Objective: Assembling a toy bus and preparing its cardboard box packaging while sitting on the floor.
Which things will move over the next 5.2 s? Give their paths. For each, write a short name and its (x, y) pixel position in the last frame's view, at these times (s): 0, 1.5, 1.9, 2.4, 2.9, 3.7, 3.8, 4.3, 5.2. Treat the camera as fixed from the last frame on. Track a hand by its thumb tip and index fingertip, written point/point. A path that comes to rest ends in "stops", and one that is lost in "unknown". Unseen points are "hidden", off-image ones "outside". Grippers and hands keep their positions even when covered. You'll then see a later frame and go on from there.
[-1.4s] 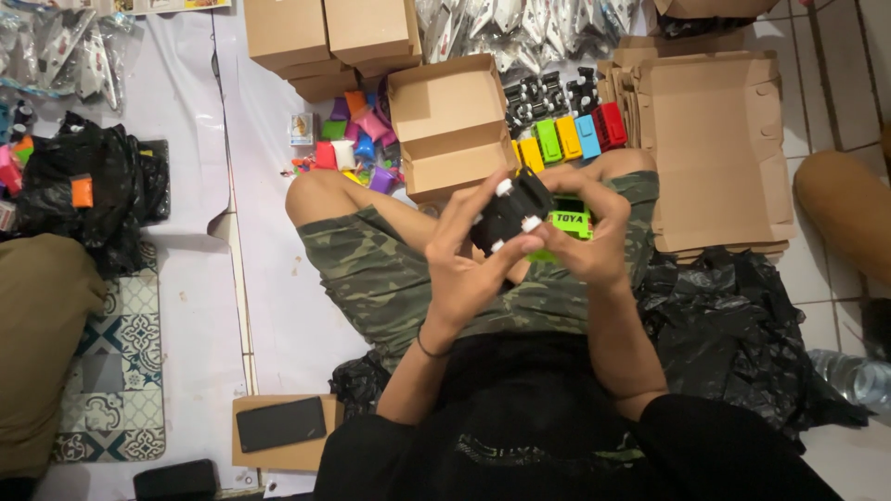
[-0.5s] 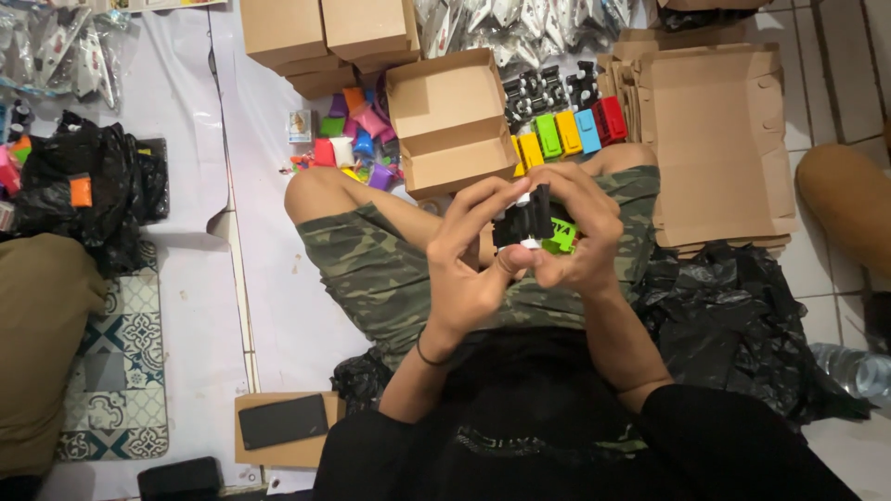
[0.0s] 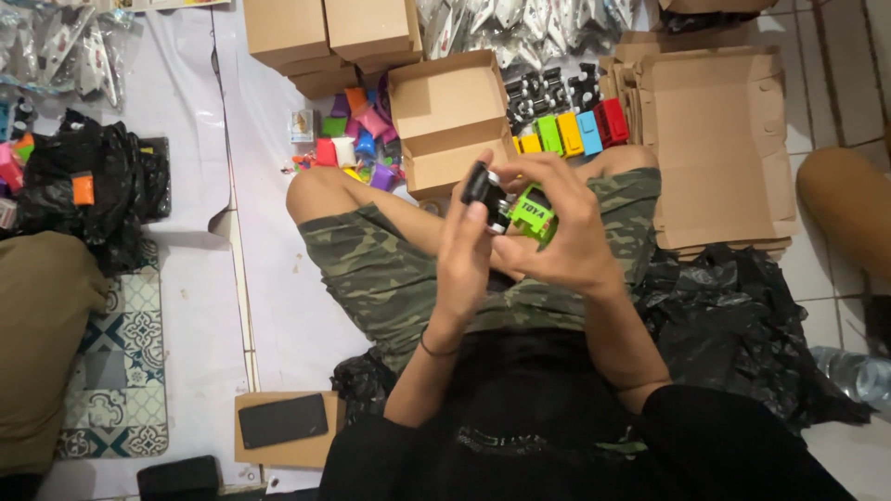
black toy chassis with white wheels: (486, 196) (473, 207) (472, 208) (422, 215) (443, 212) (458, 202) (462, 202) stops
lime green toy bus body: (533, 216) (570, 187) (559, 191) (519, 194) (538, 202) (525, 196) (524, 199) (521, 205) (505, 213)
left hand: (479, 206)/(482, 153) (480, 199)/(484, 177) (534, 227)/(486, 182) (497, 215)/(405, 164) (514, 224)/(439, 158) (470, 210)/(452, 147) (473, 211)/(455, 149) (488, 212)/(462, 151) (479, 221)/(456, 142)
right hand: (487, 232)/(500, 169) (578, 159)/(569, 136) (553, 186)/(569, 140) (540, 216)/(554, 145) (591, 167)/(522, 208) (524, 233)/(549, 142) (518, 235)/(546, 142) (513, 244)/(545, 150) (495, 257)/(518, 159)

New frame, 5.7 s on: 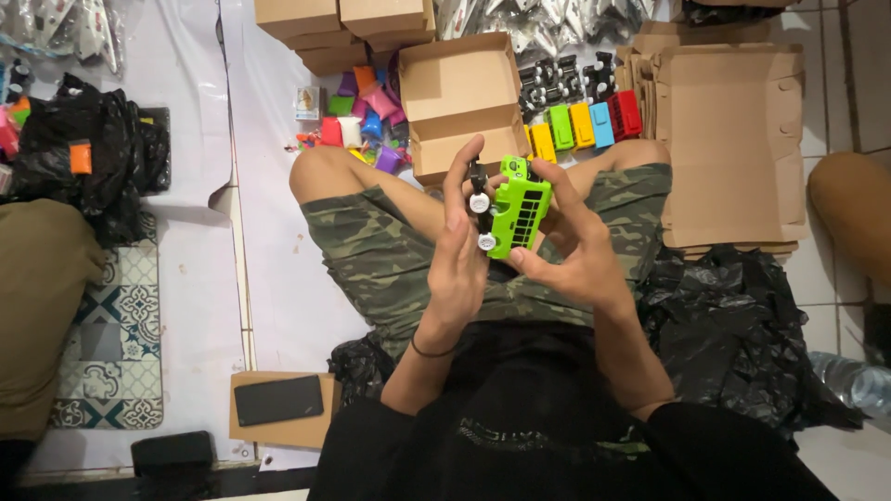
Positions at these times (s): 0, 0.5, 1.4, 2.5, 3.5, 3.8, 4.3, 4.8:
black toy chassis with white wheels: (482, 207) (488, 214) (501, 218) (530, 202) (545, 200) (545, 204) (564, 203) (572, 212)
lime green toy bus body: (518, 210) (521, 215) (528, 217) (553, 210) (537, 223) (538, 227) (556, 225) (562, 234)
left hand: (465, 214)/(477, 130) (468, 226)/(486, 146) (494, 240)/(507, 149) (584, 239)/(527, 170) (529, 274)/(497, 178) (526, 266)/(493, 183) (543, 262)/(514, 183) (551, 269)/(527, 188)
right hand: (509, 258)/(539, 162) (507, 259)/(537, 160) (513, 263)/(547, 167) (532, 254)/(591, 176) (527, 258)/(555, 185) (523, 260)/(557, 189) (538, 256)/(575, 189) (541, 265)/(602, 206)

